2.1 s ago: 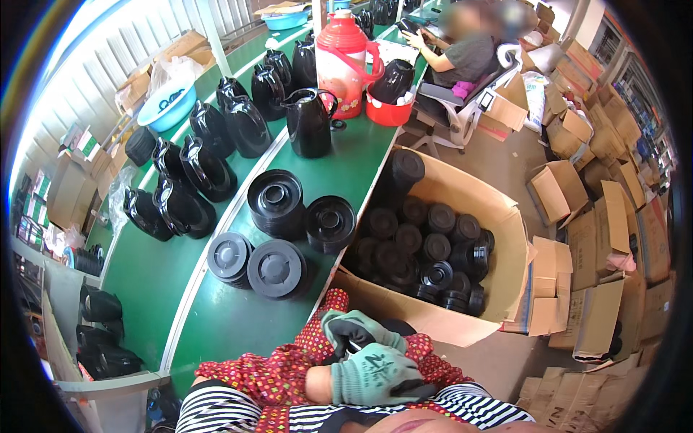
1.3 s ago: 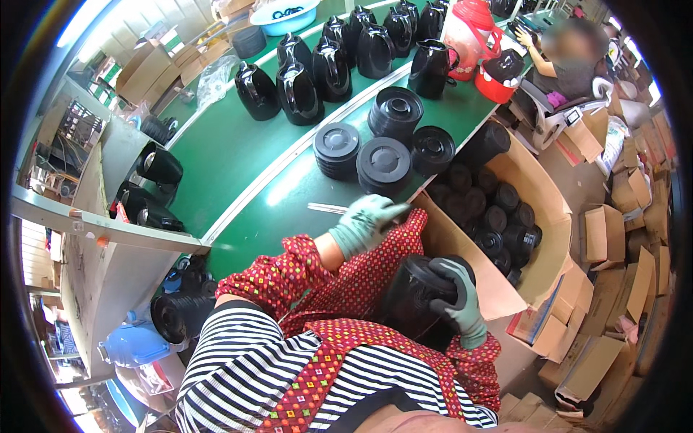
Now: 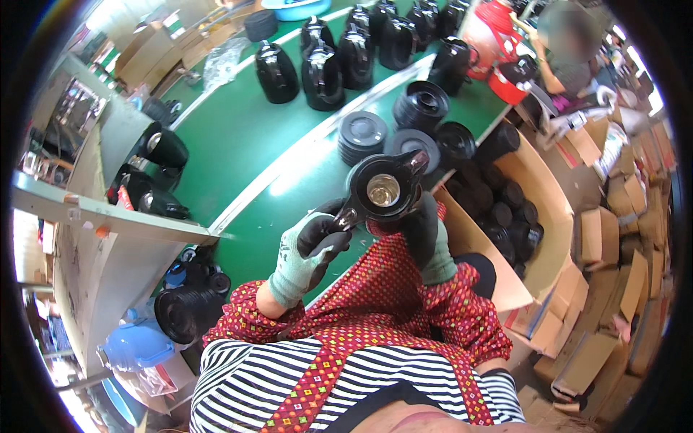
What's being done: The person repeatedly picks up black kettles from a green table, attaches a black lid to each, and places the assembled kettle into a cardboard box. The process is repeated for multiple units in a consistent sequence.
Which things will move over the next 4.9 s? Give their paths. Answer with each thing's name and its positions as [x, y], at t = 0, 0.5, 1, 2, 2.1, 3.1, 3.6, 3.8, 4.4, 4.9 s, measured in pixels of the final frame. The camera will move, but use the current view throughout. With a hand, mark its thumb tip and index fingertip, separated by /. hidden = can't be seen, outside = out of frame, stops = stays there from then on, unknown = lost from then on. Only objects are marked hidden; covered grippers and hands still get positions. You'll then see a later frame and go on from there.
black kettle: [381, 193] [277, 109] [288, 104] stops
black kettle: [162, 146] [162, 146] [159, 139] [404, 246] [418, 259] [368, 256] [347, 234] [372, 239] [433, 291] [450, 302]
round black lid: [414, 149] [414, 149] [414, 149] [414, 149] [414, 149] [414, 149] [423, 168] [425, 235] [482, 300] [493, 315]
left hand: [340, 235]/[341, 218] [273, 120]/[270, 127] [189, 131]/[170, 129] [334, 265]/[345, 248] [349, 281]/[363, 263] [351, 291]/[360, 247] [353, 276]/[361, 239] [366, 287]/[378, 253] [382, 285]/[386, 252] [378, 264]/[379, 228]
right hand: [408, 212]/[409, 194] [395, 229]/[398, 209] [392, 236]/[398, 216] [397, 224]/[383, 197] [401, 237]/[383, 207] [411, 197]/[410, 164] [404, 188]/[420, 140] [417, 267]/[435, 199] [466, 326]/[489, 260] [492, 328]/[507, 256]

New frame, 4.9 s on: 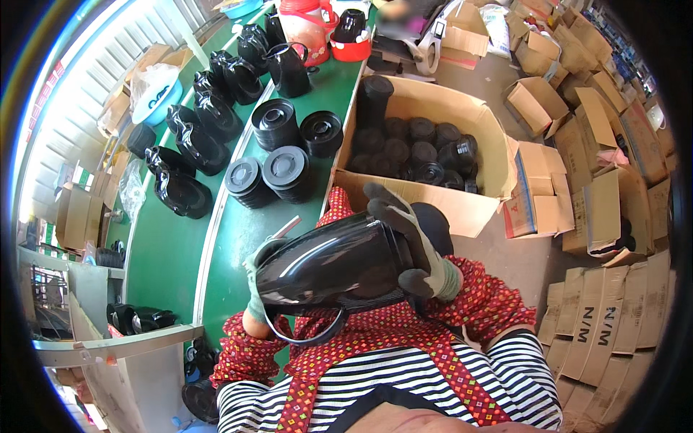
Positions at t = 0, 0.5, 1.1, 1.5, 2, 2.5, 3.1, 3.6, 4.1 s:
black kettle: [334, 268] [332, 268] [354, 261] [340, 268] [331, 270] [325, 268] [329, 254] [321, 257] [345, 250]
round black lid: [403, 251] [402, 254] [427, 251] [402, 249] [390, 256] [394, 249] [393, 239] hidden hidden
left hand: [297, 273]/[287, 243] [305, 278]/[298, 239] [309, 271]/[306, 242] [290, 257]/[300, 237] [328, 273]/[324, 235] [304, 262]/[307, 237] [287, 256]/[293, 230] [305, 250]/[304, 196] [331, 285]/[340, 248]
right hand: [400, 265]/[376, 192] [412, 241]/[380, 193] [405, 226]/[381, 206] [403, 239]/[380, 202] [378, 279]/[373, 208] [389, 248]/[368, 204] [398, 242]/[381, 202] [365, 284]/[338, 231] [360, 299]/[345, 250]

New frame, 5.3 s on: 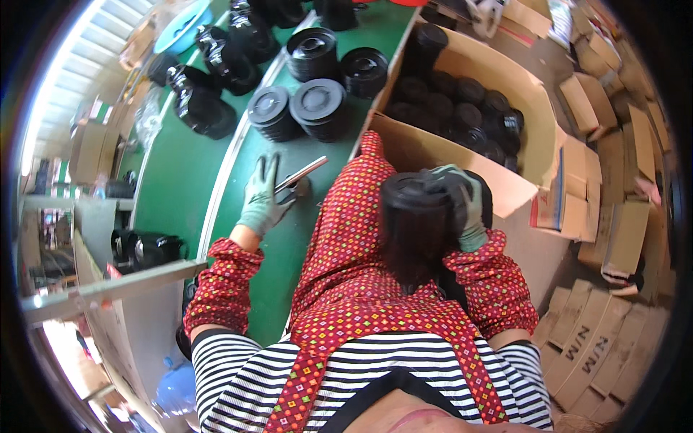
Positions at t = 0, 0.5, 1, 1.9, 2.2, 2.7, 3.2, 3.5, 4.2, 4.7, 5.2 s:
black kettle: [416, 229] [399, 222] [395, 213] [387, 196] [392, 213] [399, 238] [405, 208] [405, 208] [406, 218] [345, 181] [179, 146]
metal T-handle socket wrench: [298, 180] [334, 167] [354, 165] [399, 162] [396, 169] [393, 180] [390, 190] [404, 186] [305, 184] [300, 197] [300, 197]
round black lid: [415, 191] [398, 193] [395, 186] [388, 174] [392, 189] [396, 211] [409, 182] [409, 182] [402, 179] hidden hidden
left hand: [293, 199]/[278, 154] [309, 192]/[313, 159] [413, 182]/[439, 154] [463, 220]/[485, 177] [449, 208]/[460, 148] [395, 181]/[389, 126] [365, 207]/[385, 172] [382, 198]/[399, 171] [294, 202]/[288, 196] [329, 263]/[318, 209] [178, 155]/[185, 159]
right hand: [442, 183]/[434, 179] [416, 208]/[415, 196] [386, 161]/[376, 152] [386, 170]/[369, 163] [378, 185]/[366, 169] [365, 174]/[362, 167] [401, 191]/[414, 167] [408, 200]/[428, 173] [413, 225]/[420, 179] [406, 124]/[379, 128] [343, 202]/[337, 184]

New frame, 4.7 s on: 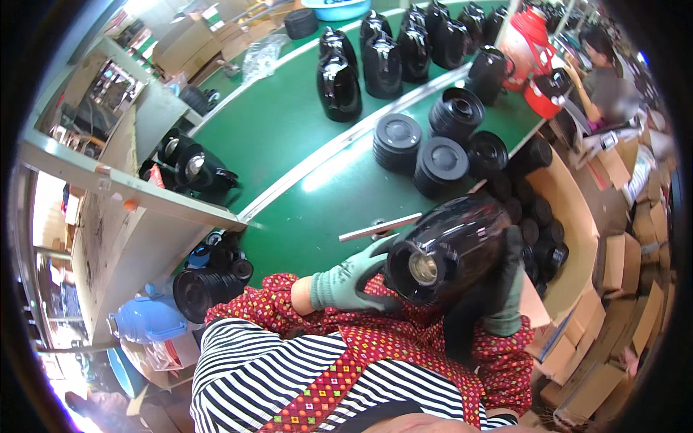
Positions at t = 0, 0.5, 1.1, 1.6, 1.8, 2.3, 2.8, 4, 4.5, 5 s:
black kettle: [449, 251] [291, 106] [308, 77] stops
black kettle: [204, 173] [204, 173] [204, 173] [217, 157] [272, 144] [444, 250] [395, 303] [416, 269] [449, 270] [430, 285]
round black lid: [445, 159] [445, 159] [445, 159] [445, 159] [445, 159] [445, 159] [445, 159] [475, 274] [502, 276] [499, 302]
left hand: [389, 306]/[410, 258] [283, 113]/[285, 120] [289, 107]/[251, 101] [229, 158]/[212, 156] [281, 172]/[275, 159] [386, 267]/[387, 229] [386, 265]/[406, 266] [405, 283]/[423, 263] [411, 250]/[407, 215] [396, 276]/[403, 233]
right hand: [512, 233]/[486, 220] [415, 256]/[418, 238] [413, 263]/[414, 245] [411, 257]/[414, 239] [398, 237]/[416, 203] [471, 258]/[455, 237] [432, 317]/[404, 248] [449, 308]/[479, 239] [505, 258]/[497, 228] [476, 311]/[500, 257]

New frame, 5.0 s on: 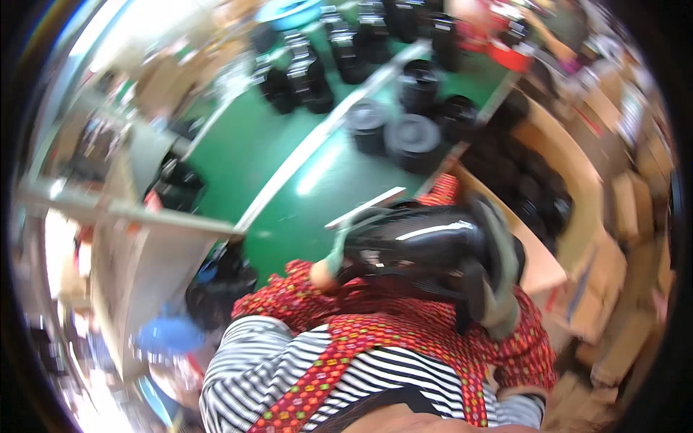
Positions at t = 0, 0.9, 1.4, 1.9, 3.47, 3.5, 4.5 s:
black kettle: [412, 251] [428, 266] [435, 260] [423, 267] [443, 241] [442, 238] [463, 269]
metal T-handle socket wrench: [366, 208] [366, 208] [366, 208] [366, 208] hidden hidden [384, 208]
round black lid: [481, 251] [481, 277] [489, 276] [493, 285] hidden hidden [469, 244]
left hand: [385, 252]/[384, 210] [396, 245]/[404, 214] [397, 243]/[408, 211] [414, 245]/[440, 225] [409, 272]/[438, 240] [411, 271]/[437, 235] [367, 223]/[375, 195]
right hand: [460, 267]/[475, 206] [488, 222]/[450, 219] [488, 233]/[463, 217] [452, 314]/[474, 258] [456, 276]/[472, 229] [464, 269]/[486, 222] [479, 257]/[476, 237]

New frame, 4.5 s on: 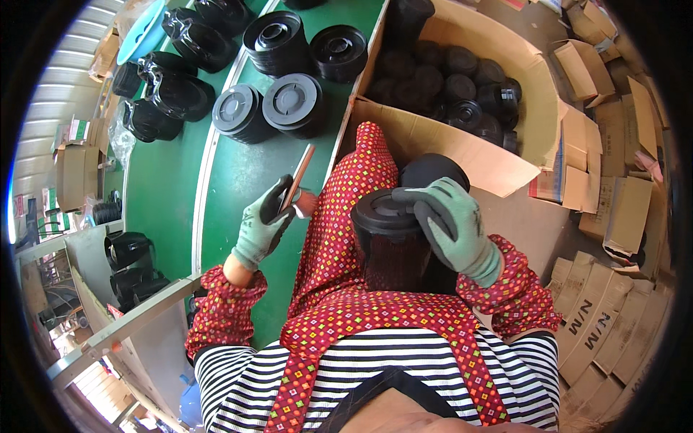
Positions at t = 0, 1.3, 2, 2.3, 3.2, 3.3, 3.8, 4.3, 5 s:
black kettle: [392, 244] [415, 218] [395, 241] [392, 225] [390, 220] [393, 224] [339, 192] [167, 147] [164, 140]
metal T-handle socket wrench: [297, 189] hidden hidden [372, 197] [319, 153] [299, 173] [283, 200] stops
round black lid: [390, 210] [363, 191] [397, 221] [389, 215] [389, 193] [389, 192] hidden hidden hidden
left hand: [291, 211]/[285, 178] [413, 266]/[455, 207] [379, 189]/[374, 121] [353, 186]/[356, 130] [298, 170]/[296, 155] [285, 190]/[281, 177] [329, 267]/[294, 209] [176, 156]/[181, 157] [134, 224]/[117, 239]
right hand: [414, 211]/[401, 190] [347, 186]/[333, 171] [347, 183]/[342, 168] [357, 170]/[363, 164] [408, 223]/[402, 171] [405, 226]/[404, 180] [401, 108]/[369, 107] [325, 201]/[316, 173] [329, 209]/[317, 185]

